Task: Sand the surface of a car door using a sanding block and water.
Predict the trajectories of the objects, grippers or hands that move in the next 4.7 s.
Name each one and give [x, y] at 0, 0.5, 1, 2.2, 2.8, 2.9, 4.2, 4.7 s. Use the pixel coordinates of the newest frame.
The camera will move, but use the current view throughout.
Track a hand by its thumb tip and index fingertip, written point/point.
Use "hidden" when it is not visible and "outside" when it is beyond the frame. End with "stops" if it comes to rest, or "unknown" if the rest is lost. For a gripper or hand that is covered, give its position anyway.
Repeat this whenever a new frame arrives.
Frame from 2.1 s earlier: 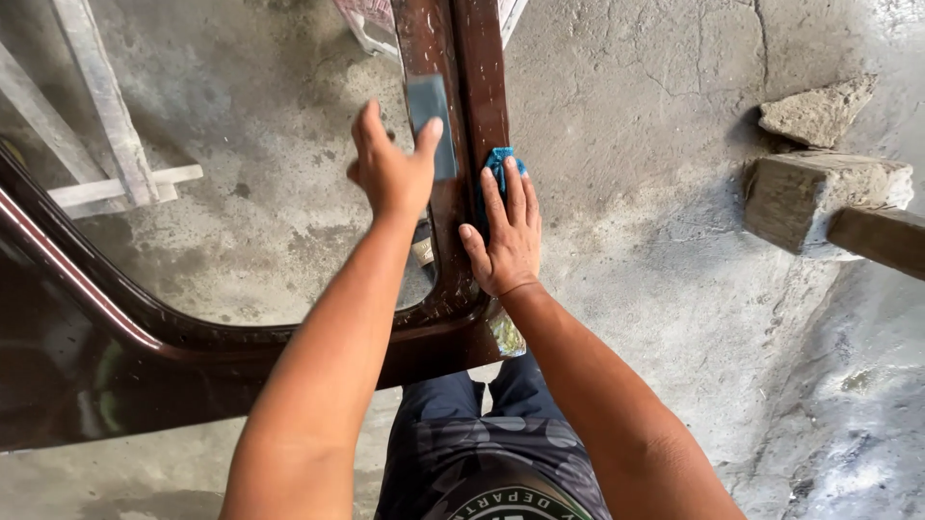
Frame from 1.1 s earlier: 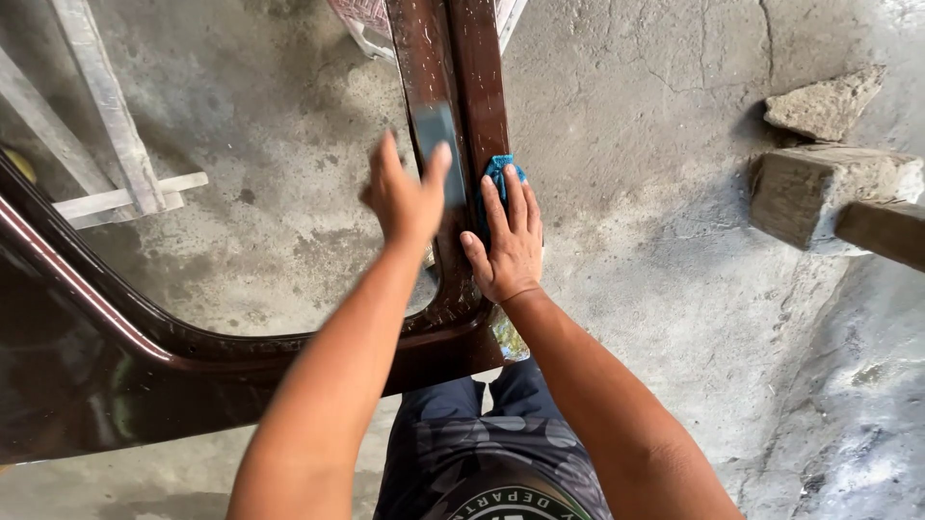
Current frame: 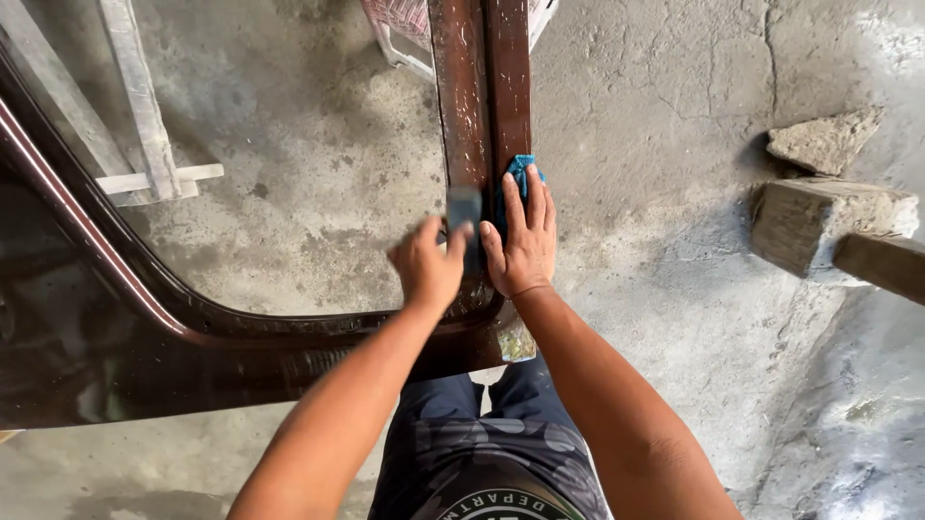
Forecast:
dark grey sanding block: [464, 228] [437, 283] [389, 404] outside outside outside outside outside
blue cloth: [522, 178] [525, 256] [520, 330] [109, 488] outside outside outside outside
left hand: [467, 226]/[445, 225] [433, 293]/[412, 290] [389, 405]/[368, 406] outside outside outside outside outside
right hand: [481, 222]/[507, 174] [510, 302]/[513, 256] [539, 338]/[520, 309] [55, 512]/[35, 508] outside outside outside outside

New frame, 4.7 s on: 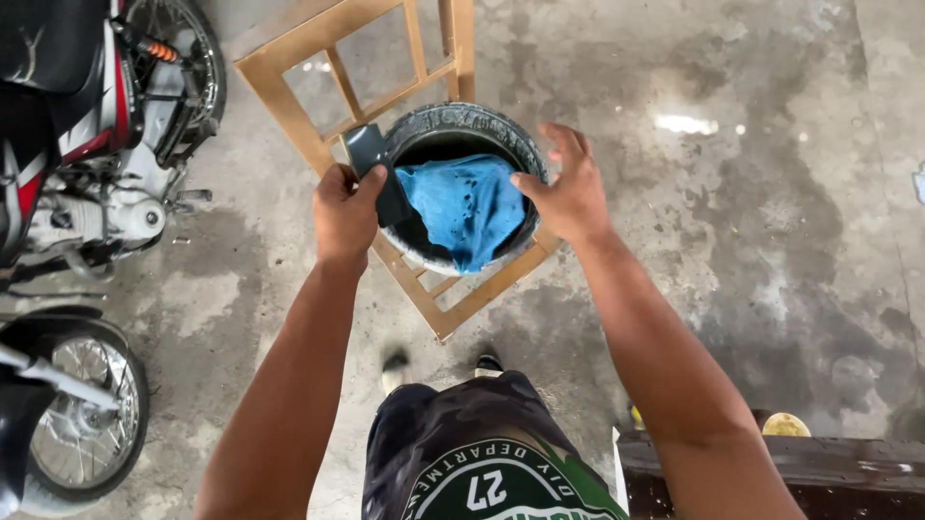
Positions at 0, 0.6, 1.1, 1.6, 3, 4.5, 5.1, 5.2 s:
dark grey sanding block: [376, 173] [407, 180] [413, 180] [413, 174] [409, 177] [427, 158] [445, 167] [452, 176]
blue cloth: [462, 207] [441, 154] [471, 218] [450, 166] [469, 190] [447, 164] [442, 176] [453, 183]
left hand: [381, 170]/[372, 187] [409, 184]/[399, 185] [412, 182]/[403, 182] [419, 174]/[409, 184] [413, 170]/[402, 181] [430, 153]/[430, 163] [446, 167]/[455, 164] [451, 175]/[463, 170]
right hand: [516, 178]/[541, 127] [443, 207]/[461, 182] [443, 263]/[451, 249] [457, 167]/[461, 172] [475, 192]/[481, 205] [464, 151]/[457, 162] [453, 140]/[453, 147] [457, 150]/[459, 155]

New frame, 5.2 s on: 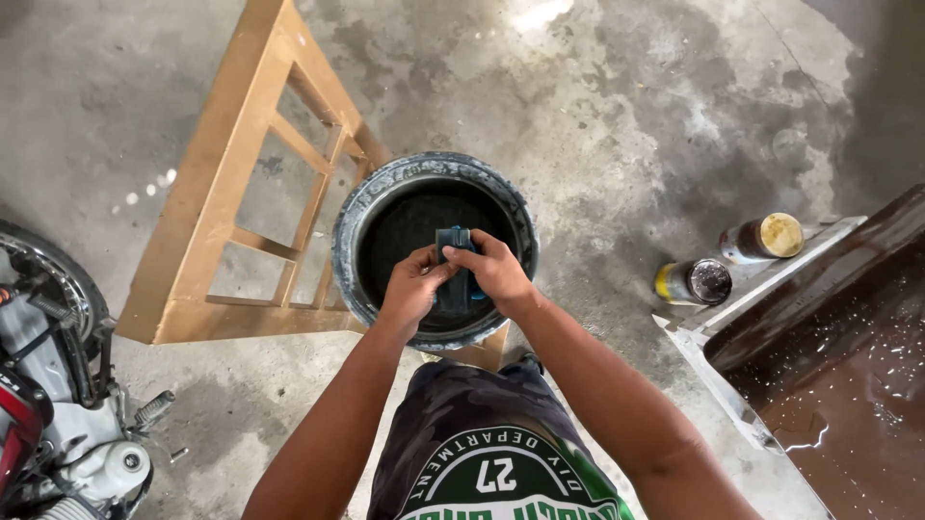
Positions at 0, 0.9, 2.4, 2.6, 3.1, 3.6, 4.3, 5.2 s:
dark grey sanding block: [454, 267] [754, 372] outside outside outside outside outside outside
blue cloth: [476, 286] [748, 392] outside outside outside outside outside outside
left hand: [448, 264]/[452, 248] [738, 338]/[738, 352] outside outside outside outside outside outside
right hand: [450, 247]/[449, 244] [785, 370]/[796, 363] outside outside outside outside outside outside

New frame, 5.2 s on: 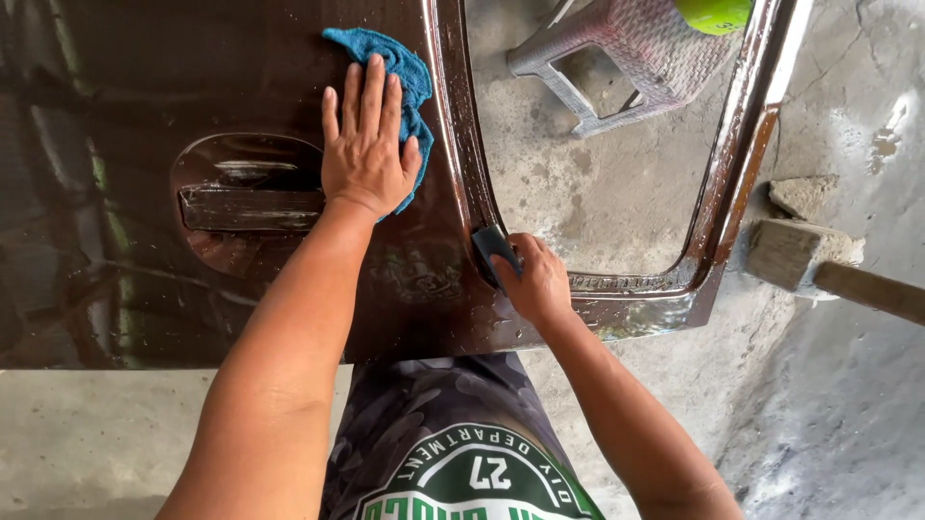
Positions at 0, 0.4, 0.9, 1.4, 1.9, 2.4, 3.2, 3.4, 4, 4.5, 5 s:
dark grey sanding block: [497, 254] [477, 178] [474, 153] [488, 202] [485, 210] [473, 167] [490, 228] [480, 185] [497, 252] [476, 178] [463, 112]
blue cloth: [390, 104] [397, 92] [398, 93] [386, 88] [357, 114] stops
left hand: [411, 137]/[390, 73] [412, 132]/[409, 72] [410, 120]/[387, 55] [430, 150]/[402, 81] [393, 184]/[378, 117] [396, 191]/[387, 118] stops
right hand: [499, 256]/[511, 243] [479, 181]/[497, 178] [474, 162]/[491, 157] [487, 200]/[503, 189] [484, 203]/[500, 192] [471, 164]/[490, 156] [488, 221]/[505, 210] [479, 181]/[496, 173] [497, 249]/[511, 235] [476, 174]/[495, 163] [461, 115]/[481, 107]

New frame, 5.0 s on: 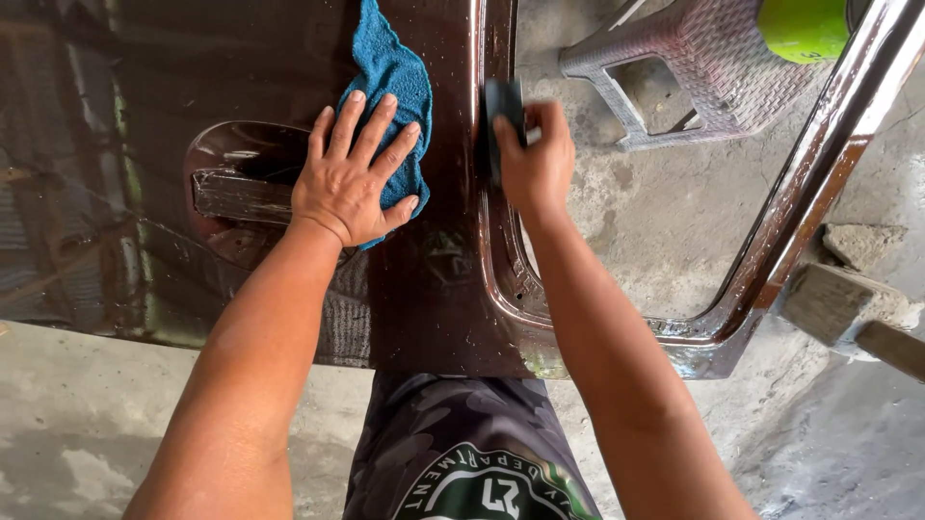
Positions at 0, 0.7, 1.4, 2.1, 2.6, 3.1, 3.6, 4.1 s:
dark grey sanding block: [503, 124] [525, 149] [527, 257] [515, 283] [506, 224] [509, 238] [506, 225] [514, 261]
right hand: [500, 127]/[523, 121] [518, 154]/[542, 147] [526, 250]/[545, 235] [514, 276]/[531, 260] [506, 229]/[525, 213] [506, 247]/[518, 232] [507, 227]/[523, 218] [509, 252]/[526, 241]

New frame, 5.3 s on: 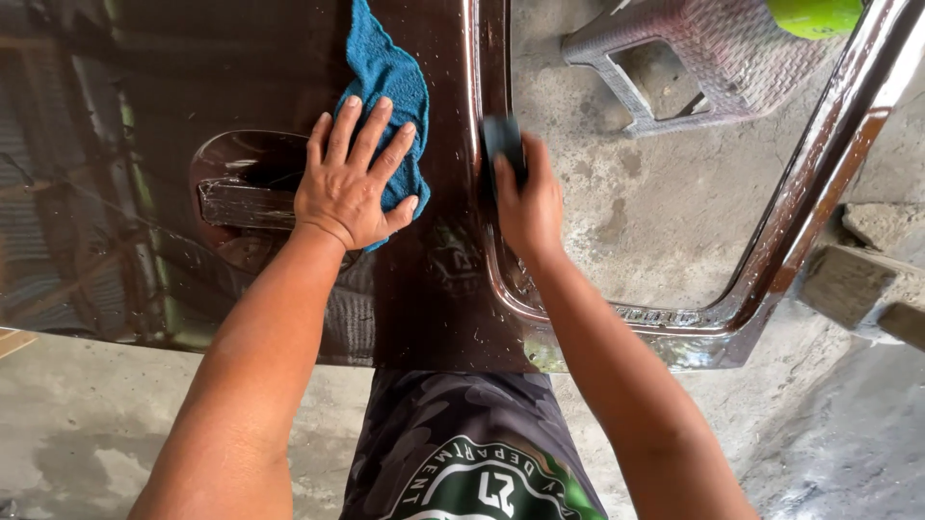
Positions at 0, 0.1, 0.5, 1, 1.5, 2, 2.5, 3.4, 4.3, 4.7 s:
dark grey sanding block: [503, 156] [507, 214] [499, 61] [502, 188] [500, 130] [503, 47] [506, 187] [506, 187] [521, 276] [513, 212]
blue cloth: [387, 113] [387, 114] [388, 112] [384, 111] [387, 110] [390, 111] [390, 104] [388, 39] [416, 271] [442, 259]
left hand: [413, 197]/[411, 124] [413, 200]/[410, 125] [413, 198]/[411, 125] [411, 200]/[409, 126] [412, 201]/[410, 126] [414, 200]/[412, 126] [404, 205]/[410, 129] [423, 82]/outside [456, 322]/[433, 272] [492, 312]/[469, 261]
right hand: [500, 160]/[518, 136] [505, 211]/[521, 187] [493, 76]/[512, 58] [498, 185]/[515, 166] [495, 131]/[509, 111] [495, 58]/[512, 39] [499, 186]/[518, 161] [501, 183]/[521, 165] [516, 271]/[530, 242] [508, 218]/[527, 189]

